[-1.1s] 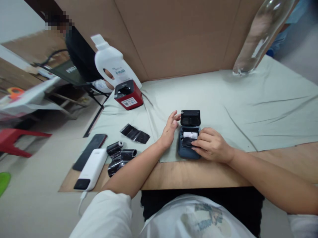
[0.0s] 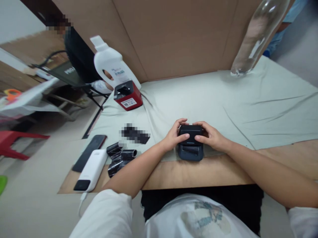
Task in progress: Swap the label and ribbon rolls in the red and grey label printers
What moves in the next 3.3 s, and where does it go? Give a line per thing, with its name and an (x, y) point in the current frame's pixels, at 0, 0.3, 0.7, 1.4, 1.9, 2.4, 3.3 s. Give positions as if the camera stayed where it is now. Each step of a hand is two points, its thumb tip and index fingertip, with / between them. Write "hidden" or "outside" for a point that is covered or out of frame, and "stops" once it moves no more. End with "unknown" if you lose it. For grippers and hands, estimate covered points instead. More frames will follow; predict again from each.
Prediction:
grey label printer: (191, 143) (191, 142) (191, 142) (191, 142) (191, 141) (191, 139) (188, 135)
left hand: (189, 135)/(188, 120) (191, 137)/(188, 122) (192, 136)/(189, 125) (192, 137)/(189, 125) (191, 135)/(188, 125) (190, 131)/(187, 124) (187, 126)/(184, 123)
right hand: (194, 137)/(192, 126) (194, 136)/(193, 124) (194, 137)/(193, 125) (194, 138)/(193, 125) (193, 136)/(193, 124) (192, 140)/(194, 119) (196, 141)/(197, 142)

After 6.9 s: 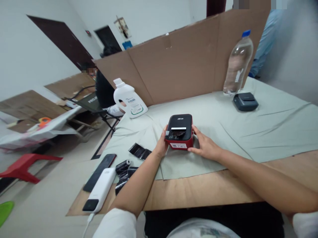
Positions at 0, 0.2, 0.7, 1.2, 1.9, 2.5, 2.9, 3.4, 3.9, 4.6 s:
red label printer: (179, 132) (183, 133) (182, 134) (182, 134) (182, 137) (183, 138) (182, 139) (182, 138) (185, 136) (182, 136)
black ribbon roll with curled tail: hidden hidden hidden hidden (182, 132) (178, 126) (117, 150) hidden hidden hidden
black ribbon roll with flat tail: (140, 151) (140, 151) (140, 151) (140, 151) (140, 151) (140, 151) (140, 151) (139, 156) (175, 144) (182, 133)
left hand: (166, 127)/(172, 126) (171, 132)/(174, 125) (172, 138)/(170, 129) (172, 139)/(170, 127) (174, 126)/(173, 123) (177, 129)/(180, 123) (119, 149)/(121, 147) (138, 151)/(138, 148) (170, 136)/(173, 127) (187, 128)/(189, 124)
right hand: (189, 148)/(192, 123) (189, 148)/(193, 123) (190, 147)/(182, 140) (190, 147)/(183, 141) (190, 150)/(190, 129) (191, 148)/(192, 126) (191, 147)/(191, 127) (191, 147)/(191, 127) (191, 147)/(192, 126) (191, 148)/(185, 138)

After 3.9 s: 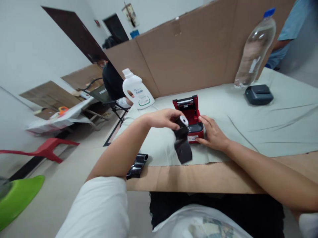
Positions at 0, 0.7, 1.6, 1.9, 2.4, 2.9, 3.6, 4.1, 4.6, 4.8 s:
red label printer: (191, 126) (187, 126) (189, 125) (189, 124) (189, 125) (188, 123) (147, 105) (145, 108) stops
black ribbon roll with flat tail: (181, 129) (189, 122) hidden hidden hidden hidden hidden hidden hidden hidden
left hand: (176, 125)/(180, 117) (193, 119)/(195, 115) (180, 127)/(183, 121) (180, 127)/(184, 122) (172, 122)/(175, 118) (175, 119)/(178, 115) (138, 101)/(142, 102) (162, 106)/(161, 103) (189, 135)/(189, 129) (191, 136)/(191, 132)
right hand: (196, 138)/(199, 117) (196, 138)/(190, 128) (196, 138)/(193, 123) (195, 137)/(194, 122) (195, 141)/(202, 115) (194, 143)/(196, 120) (194, 146)/(192, 130) (193, 145)/(192, 130) (198, 155)/(196, 140) (207, 133)/(206, 123)

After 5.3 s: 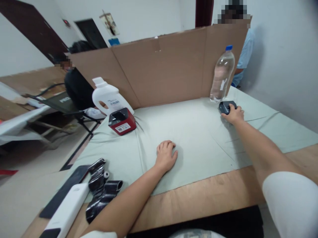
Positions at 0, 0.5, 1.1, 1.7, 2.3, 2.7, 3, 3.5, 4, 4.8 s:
grey label printer: (227, 108) (178, 132) (178, 151) (181, 151) (180, 153) (185, 161) (185, 161) (184, 161) (184, 161) (185, 159)
pale pink roll with black tail: hidden hidden hidden hidden hidden (183, 158) (183, 158) (183, 158) (184, 158) (127, 164)
left hand: (175, 151)/(175, 147) (165, 141)/(167, 134) (177, 156)/(170, 134) (172, 150)/(172, 135) (172, 149)/(173, 136) (175, 159)/(177, 143) (174, 159)/(178, 145) (171, 155)/(177, 152) (182, 157)/(180, 153) (128, 163)/(127, 159)
right hand: (221, 114)/(230, 105) (180, 143)/(181, 127) (179, 153)/(183, 136) (181, 152)/(183, 137) (186, 153)/(184, 135) (194, 140)/(194, 147) (194, 136)/(193, 147) (188, 144)/(191, 147) stops

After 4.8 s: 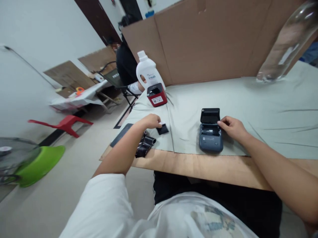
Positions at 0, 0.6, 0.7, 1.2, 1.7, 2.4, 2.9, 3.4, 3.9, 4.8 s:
grey label printer: (211, 134) (210, 135) (210, 134) (210, 135) (212, 135) (211, 135) (211, 137) (212, 137) (214, 132) (206, 124)
pale pink roll with black tail: (160, 126) (149, 127) stops
black ribbon roll with hollow core: (149, 141) (150, 140) (153, 140) (211, 129) (211, 130) (210, 132) hidden hidden hidden hidden
left hand: (160, 126)/(159, 124) (150, 142)/(156, 140) (155, 142)/(161, 141) (213, 134)/(214, 125) (211, 123)/(210, 124) (194, 112)/(199, 112) (202, 116)/(203, 116) (206, 122)/(209, 119) (210, 124)/(209, 118) (203, 117)/(199, 114)
right hand: (217, 122)/(220, 125) (216, 122)/(220, 126) (216, 122)/(220, 125) (217, 122)/(220, 125) (217, 123)/(220, 125) (223, 118)/(222, 123) (219, 119)/(218, 124) (214, 129)/(214, 123) (217, 123)/(217, 116) (214, 121)/(214, 118)

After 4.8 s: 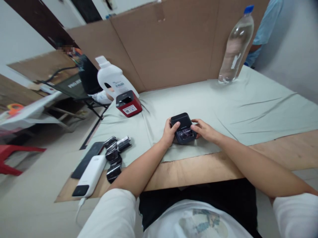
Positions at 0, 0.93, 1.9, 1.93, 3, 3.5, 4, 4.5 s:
grey label printer: (183, 128) (185, 129) (234, 91) stops
red label printer: (129, 104) (129, 104) (129, 104) (129, 104) (130, 103) (161, 101) (178, 114) (176, 115)
left hand: (179, 122)/(176, 119) (180, 121)/(179, 118) (186, 128)/(184, 128) (185, 128)/(184, 128) (140, 101)/(126, 97) (168, 98)/(159, 92) (192, 124)/(180, 110) (161, 106)/(168, 104)
right hand: (190, 125)/(190, 121) (188, 132)/(189, 123) (238, 88)/(238, 91) (238, 88)/(239, 91) (196, 125)/(195, 118) (196, 124)/(195, 118) (196, 125)/(195, 118) (186, 129)/(191, 106)

